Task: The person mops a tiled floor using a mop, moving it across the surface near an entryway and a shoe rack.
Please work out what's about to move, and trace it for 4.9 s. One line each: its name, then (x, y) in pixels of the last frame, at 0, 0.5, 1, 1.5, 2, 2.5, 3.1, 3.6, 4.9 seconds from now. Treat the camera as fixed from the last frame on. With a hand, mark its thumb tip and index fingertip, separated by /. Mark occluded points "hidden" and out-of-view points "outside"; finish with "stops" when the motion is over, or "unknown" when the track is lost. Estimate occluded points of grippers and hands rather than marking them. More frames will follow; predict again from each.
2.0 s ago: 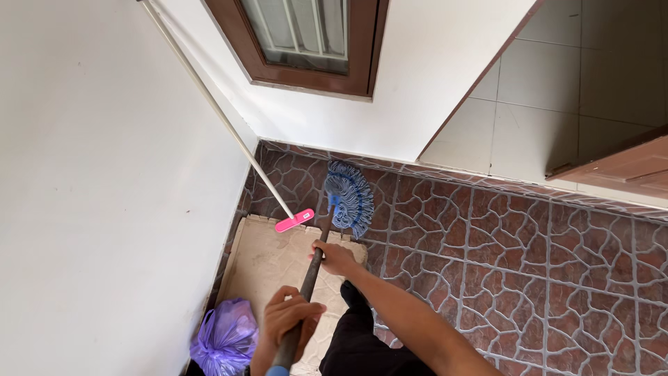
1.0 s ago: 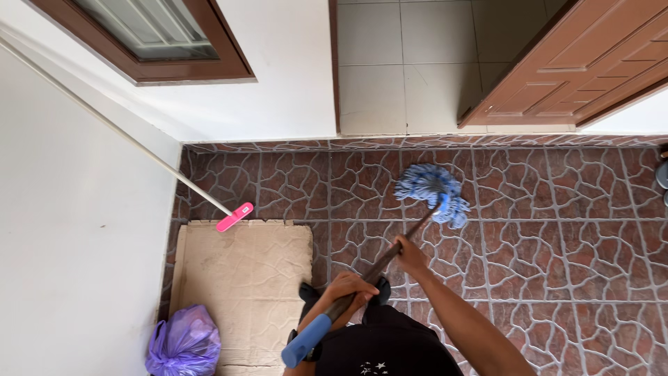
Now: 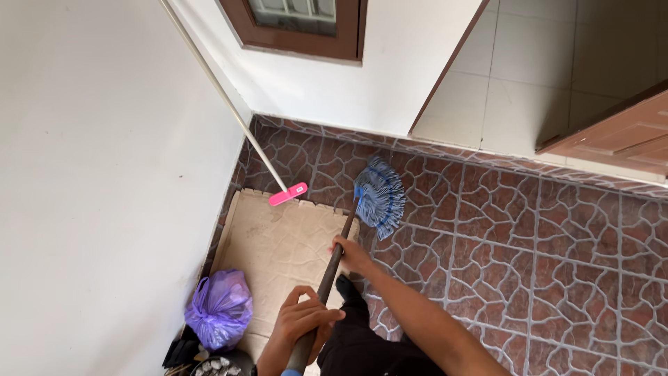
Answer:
blue string mop with long handle: (333, 264) (397, 298) (515, 352) outside outside outside outside outside outside
left hand: (333, 316)/(341, 315) (405, 370)/(407, 357) outside outside outside outside outside outside outside
right hand: (327, 249)/(334, 247) (384, 276)/(392, 275) (509, 326)/(511, 310) (469, 335)/(481, 335) (368, 341)/(375, 338) (379, 373)/(386, 368) outside outside outside

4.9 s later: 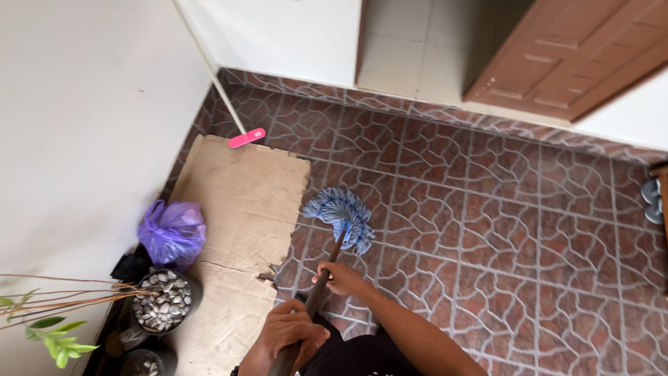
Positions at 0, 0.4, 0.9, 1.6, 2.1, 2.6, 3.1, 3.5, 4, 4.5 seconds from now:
blue string mop with long handle: (320, 283) (390, 297) (426, 309) (287, 330) (290, 364) (431, 354) outside outside outside outside
left hand: (324, 336)/(321, 331) (386, 351)/(385, 344) (412, 358)/(414, 353) outside outside outside outside outside outside outside
right hand: (312, 280)/(323, 276) (384, 293)/(385, 283) (419, 290)/(426, 288) (290, 308)/(302, 307) (291, 339)/(299, 335) (426, 326)/(426, 318) (458, 345)/(461, 334) (368, 351)/(379, 348) outside outside

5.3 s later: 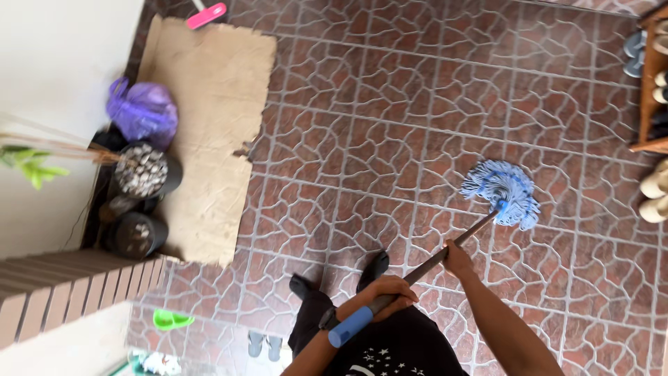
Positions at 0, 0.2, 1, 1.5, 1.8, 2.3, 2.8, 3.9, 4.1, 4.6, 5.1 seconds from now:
blue string mop with long handle: (432, 261) (403, 258) (217, 304) (244, 307) (321, 300) (430, 313) (323, 317) (336, 324) (394, 305) (476, 317) (368, 319)
left hand: (410, 304)/(412, 300) (375, 300)/(378, 296) outside outside outside (400, 365)/(404, 361) outside outside/(291, 373) (369, 341)/(369, 329) (463, 351)/(469, 348) outside
right hand: (438, 250)/(441, 240) (413, 243)/(417, 234) (233, 280)/(244, 274) (255, 290)/(266, 282) (335, 285)/(335, 272) (438, 296)/(441, 287) (342, 297)/(342, 291) (342, 302)/(345, 296) (401, 297)/(402, 287) (472, 290)/(483, 287) (365, 289)/(374, 287)

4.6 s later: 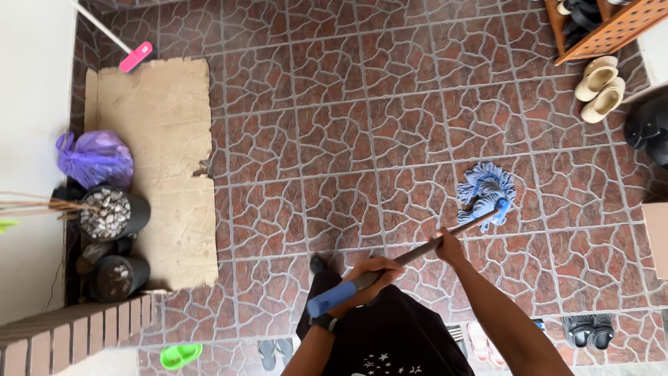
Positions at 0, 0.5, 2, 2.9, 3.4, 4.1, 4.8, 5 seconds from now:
blue string mop with long handle: (422, 250) (308, 276) (392, 241) (386, 241) (278, 244) (312, 248) (460, 202) (475, 205)
left hand: (397, 273)/(402, 269) (269, 332)/(274, 329) (382, 275)/(381, 275) (363, 270)/(369, 271) (252, 301)/(252, 295) (309, 302)/(302, 302) (455, 222)/(452, 216) (464, 225)/(468, 221)
right hand: (424, 233)/(435, 228) (317, 258)/(327, 256) (396, 240)/(394, 231) (393, 228)/(395, 223) (287, 234)/(295, 232) (322, 248)/(318, 241) (459, 196)/(464, 184) (469, 203)/(480, 188)

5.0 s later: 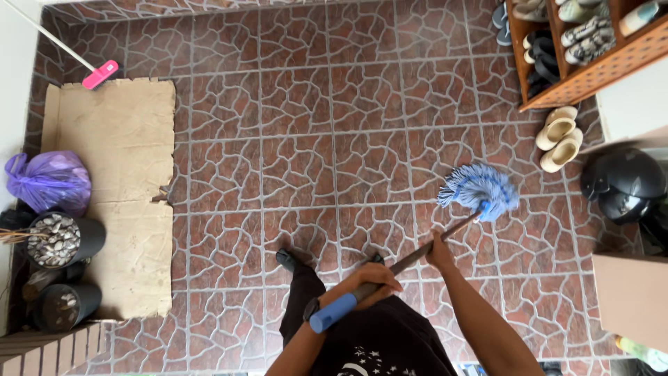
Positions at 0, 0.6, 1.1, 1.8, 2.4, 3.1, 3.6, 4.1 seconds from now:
blue string mop with long handle: (416, 254) (273, 251) (198, 249) (266, 241) (369, 216) (262, 233) (225, 234) (328, 212)
left hand: (393, 292)/(396, 289) (234, 299)/(236, 293) (188, 307)/(190, 297) (268, 288)/(265, 282) (359, 249)/(365, 246) (212, 275)/(219, 269) (193, 282)/(199, 264) (314, 258)/(322, 246)
right hand: (418, 241)/(429, 226) (283, 234)/(291, 215) (207, 244)/(210, 228) (265, 240)/(273, 235) (369, 200)/(376, 200) (278, 230)/(290, 227) (237, 237)/(251, 233) (335, 216)/(333, 214)

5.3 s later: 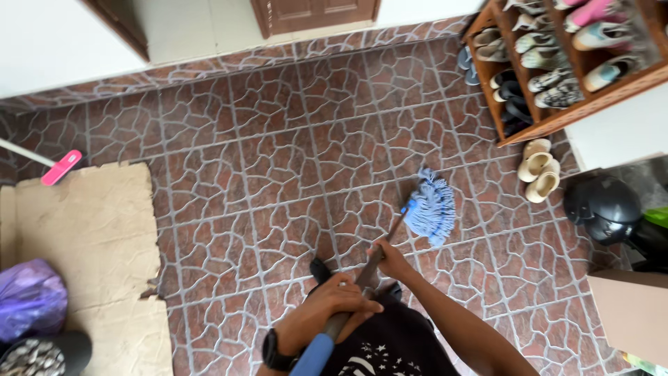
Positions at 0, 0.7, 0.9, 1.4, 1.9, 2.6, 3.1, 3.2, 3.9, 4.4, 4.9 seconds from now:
blue string mop with long handle: (372, 264) (334, 236) (375, 223) (465, 201) (453, 206) (331, 214) (345, 191) (360, 185) (454, 156) (407, 175) (336, 197)
left hand: (370, 318)/(380, 310) (331, 272)/(338, 269) (383, 243)/(390, 240) (473, 213)/(480, 211) (466, 230)/(481, 225) (350, 237)/(359, 230) (375, 197)/(376, 187) (389, 188)/(391, 176) (464, 155)/(462, 150) (417, 189)/(423, 184) (364, 225)/(368, 213)
right hand: (369, 253)/(370, 241) (325, 235)/(333, 235) (363, 222)/(369, 221) (456, 192)/(461, 184) (435, 203)/(441, 200) (322, 225)/(328, 218) (339, 211)/(334, 204) (353, 205)/(349, 199) (445, 163)/(443, 149) (392, 176)/(393, 165) (323, 202)/(324, 194)

